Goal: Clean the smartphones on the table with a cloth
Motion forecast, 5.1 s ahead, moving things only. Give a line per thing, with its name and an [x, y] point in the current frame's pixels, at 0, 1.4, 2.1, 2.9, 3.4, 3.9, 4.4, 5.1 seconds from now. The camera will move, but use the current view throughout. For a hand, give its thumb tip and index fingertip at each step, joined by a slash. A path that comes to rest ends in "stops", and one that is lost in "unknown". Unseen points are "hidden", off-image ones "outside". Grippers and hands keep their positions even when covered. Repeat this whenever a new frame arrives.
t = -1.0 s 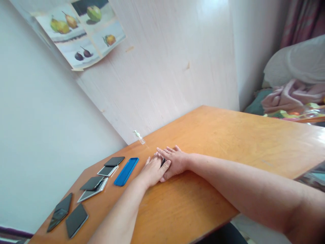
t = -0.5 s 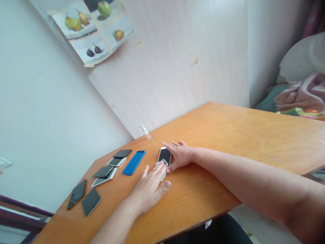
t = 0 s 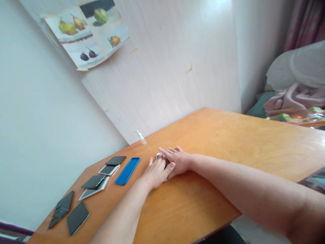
small white cleaning cloth: [159, 156] [158, 176] [161, 157] [160, 156] [156, 180] [160, 156] [156, 174] [160, 166]
left hand: [174, 166]/[171, 152] [164, 192]/[162, 173] [168, 167]/[164, 156] [168, 162]/[162, 153] [162, 197]/[158, 175] [168, 160]/[163, 152] [156, 183]/[160, 177] [156, 168]/[162, 166]

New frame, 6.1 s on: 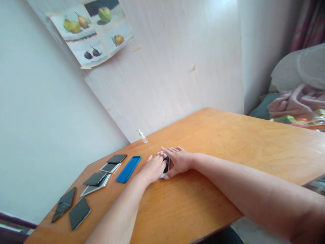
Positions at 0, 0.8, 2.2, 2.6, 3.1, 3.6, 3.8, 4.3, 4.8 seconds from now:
small white cleaning cloth: [161, 155] hidden [162, 164] [162, 164] [161, 157] [161, 165] [162, 153] [157, 171] [161, 151]
left hand: [167, 162]/[169, 155] [172, 161]/[173, 152] [175, 180]/[172, 162] [169, 179]/[166, 163] [170, 167]/[165, 156] [167, 176]/[164, 164] [168, 157]/[164, 152] [164, 188]/[161, 171] [168, 155]/[165, 148]

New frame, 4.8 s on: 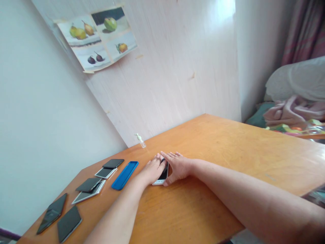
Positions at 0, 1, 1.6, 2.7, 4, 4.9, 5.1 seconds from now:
small white cleaning cloth: [159, 157] [160, 159] [159, 178] [163, 168] hidden [160, 162] [158, 172]
left hand: [167, 161]/[163, 154] [167, 164]/[167, 157] [166, 197]/[165, 178] [172, 184]/[169, 166] [169, 169]/[164, 157] [169, 174]/[163, 161] [166, 192]/[162, 171]

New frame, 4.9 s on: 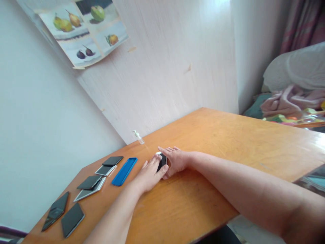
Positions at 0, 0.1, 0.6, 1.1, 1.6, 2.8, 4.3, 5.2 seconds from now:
white smartphone with black screen: [161, 163] [160, 163] [162, 163] [160, 164] [159, 165] [156, 167] stops
small white cleaning cloth: [158, 157] [157, 167] [159, 155] [157, 169] [149, 175] hidden [165, 158] [164, 159]
left hand: [167, 168]/[161, 156] [165, 185]/[160, 166] [167, 163]/[163, 153] [164, 185]/[161, 168] [148, 176]/[154, 171] [161, 186]/[162, 174] [168, 182]/[153, 166] [161, 181]/[149, 166]
right hand: [165, 180]/[159, 148] [165, 181]/[159, 148] [165, 180]/[159, 147] [165, 180]/[159, 147] [165, 180]/[161, 149] [164, 168]/[159, 173] [166, 162]/[163, 156] [164, 166]/[162, 159]

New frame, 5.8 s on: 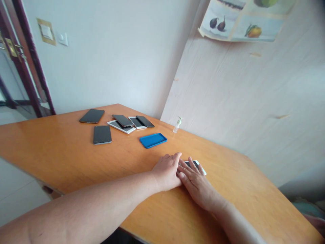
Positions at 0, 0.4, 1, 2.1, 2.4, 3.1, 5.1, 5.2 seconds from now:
small white cleaning cloth: hidden hidden [190, 167] [197, 174] [199, 176] hidden hidden hidden
left hand: [182, 177]/[182, 156] [183, 179]/[181, 156] [185, 180]/[182, 161] [189, 184]/[180, 168] [187, 184]/[179, 169] [183, 179]/[180, 169] [174, 178]/[176, 162] [174, 177]/[176, 162]
right hand: [183, 174]/[178, 163] [189, 171]/[186, 162] [192, 175]/[188, 165] [196, 193]/[188, 179] [202, 189]/[196, 177] [198, 189]/[188, 175] [180, 175]/[177, 166] [180, 174]/[176, 165]

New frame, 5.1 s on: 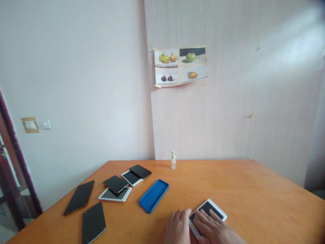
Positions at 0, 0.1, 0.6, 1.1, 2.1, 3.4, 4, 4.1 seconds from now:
white smartphone with black screen: [207, 217] [208, 217] [205, 219] [203, 222] [203, 221] [206, 220] stops
small white cleaning cloth: hidden hidden hidden hidden hidden [212, 215] [216, 216] [209, 235]
left hand: [198, 243]/[191, 213] [197, 242]/[190, 212] outside/[190, 210] outside/[188, 207] outside/[187, 206] outside/[190, 210] stops
right hand: [202, 235]/[193, 220] [202, 234]/[192, 220] [203, 225]/[193, 211] [206, 219]/[197, 206] [204, 224]/[196, 208] [216, 238]/[203, 218] outside/[206, 223] outside/[202, 235]

